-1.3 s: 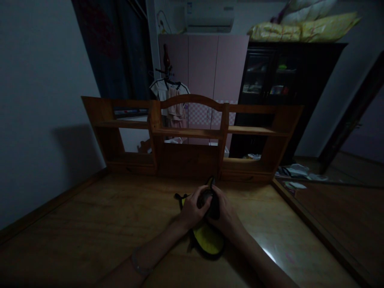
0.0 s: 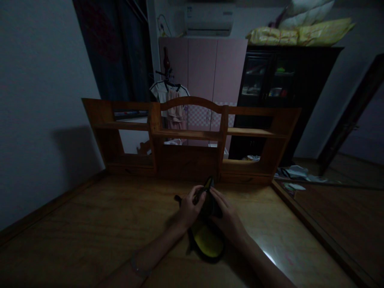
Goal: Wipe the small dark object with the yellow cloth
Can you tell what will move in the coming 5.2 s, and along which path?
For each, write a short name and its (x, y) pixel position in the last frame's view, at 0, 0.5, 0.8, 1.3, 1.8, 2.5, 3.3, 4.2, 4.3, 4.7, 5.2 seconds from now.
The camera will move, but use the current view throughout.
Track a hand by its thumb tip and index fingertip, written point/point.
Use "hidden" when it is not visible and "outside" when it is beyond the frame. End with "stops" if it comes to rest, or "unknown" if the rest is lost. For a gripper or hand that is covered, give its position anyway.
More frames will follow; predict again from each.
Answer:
small dark glossy round object: (201, 198) (204, 199) (204, 200) (203, 203) (210, 203) (209, 204) (206, 203) (209, 204) (210, 206) (208, 206) (208, 199)
yellow cloth with dark trim: (207, 234) (208, 235) (208, 235) (206, 233) (204, 233) (207, 236) (207, 236) (215, 235) stops
left hand: (205, 193)/(206, 188) (208, 197)/(208, 190) (209, 197)/(208, 189) (200, 190)/(202, 191) (209, 195)/(211, 191) (211, 197)/(212, 195) (203, 191)/(204, 192) (210, 195)/(213, 197) (210, 195)/(212, 199) (209, 194)/(211, 199) (203, 190)/(204, 192)
right hand: (214, 213)/(210, 191) (209, 215)/(211, 190) (209, 217)/(212, 190) (208, 212)/(209, 191) (217, 199)/(212, 196) (218, 198)/(214, 203) (215, 199)/(212, 199) (221, 196)/(218, 197) unknown

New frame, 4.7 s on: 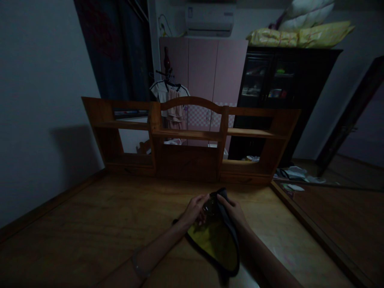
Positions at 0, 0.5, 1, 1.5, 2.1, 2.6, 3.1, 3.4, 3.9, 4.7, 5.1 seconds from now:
left hand: (209, 194)/(211, 199) (202, 190)/(204, 192) (205, 193)/(205, 195) (208, 194)/(207, 198) (207, 194)/(208, 199) (203, 190)/(207, 194) unknown
right hand: (219, 196)/(216, 200) (217, 198)/(216, 192) (220, 195)/(218, 194) (219, 195)/(218, 194) (217, 198)/(216, 195) (217, 199)/(215, 195) (215, 205)/(214, 192) (212, 210)/(213, 190) (213, 205)/(213, 192) (219, 196)/(215, 196) (217, 198)/(214, 196)

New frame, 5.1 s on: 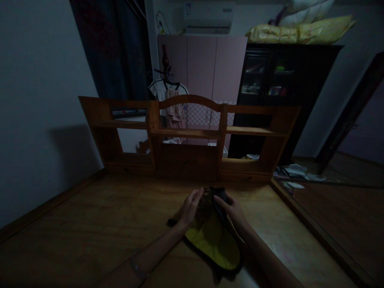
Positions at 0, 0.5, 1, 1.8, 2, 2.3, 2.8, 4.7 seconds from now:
small dark glossy round object: (205, 202) (206, 203) (205, 199) (214, 201) stops
left hand: (202, 189)/(205, 194) (202, 191)/(205, 195) (199, 190)/(201, 189) (215, 203)/(215, 198) (212, 199)/(214, 198) (213, 202)/(214, 199) (215, 206)/(216, 202) (215, 209)/(213, 195)
right hand: (216, 196)/(214, 194) (217, 195)/(215, 194) (213, 202)/(213, 191) (220, 203)/(217, 194) (220, 201)/(216, 198) (221, 202)/(220, 202) (216, 207)/(217, 196) unknown

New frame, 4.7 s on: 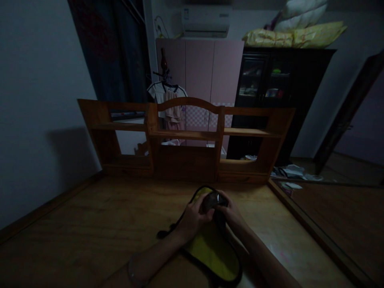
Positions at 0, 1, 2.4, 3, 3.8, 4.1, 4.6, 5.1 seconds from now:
yellow cloth with dark trim: hidden (209, 237) (200, 232) (197, 230) stops
left hand: (212, 210)/(210, 196) (208, 198)/(207, 198) (205, 197)/(205, 196) (214, 205)/(211, 191) (204, 194)/(207, 191) (208, 198)/(210, 191) (214, 205)/(213, 192) unknown

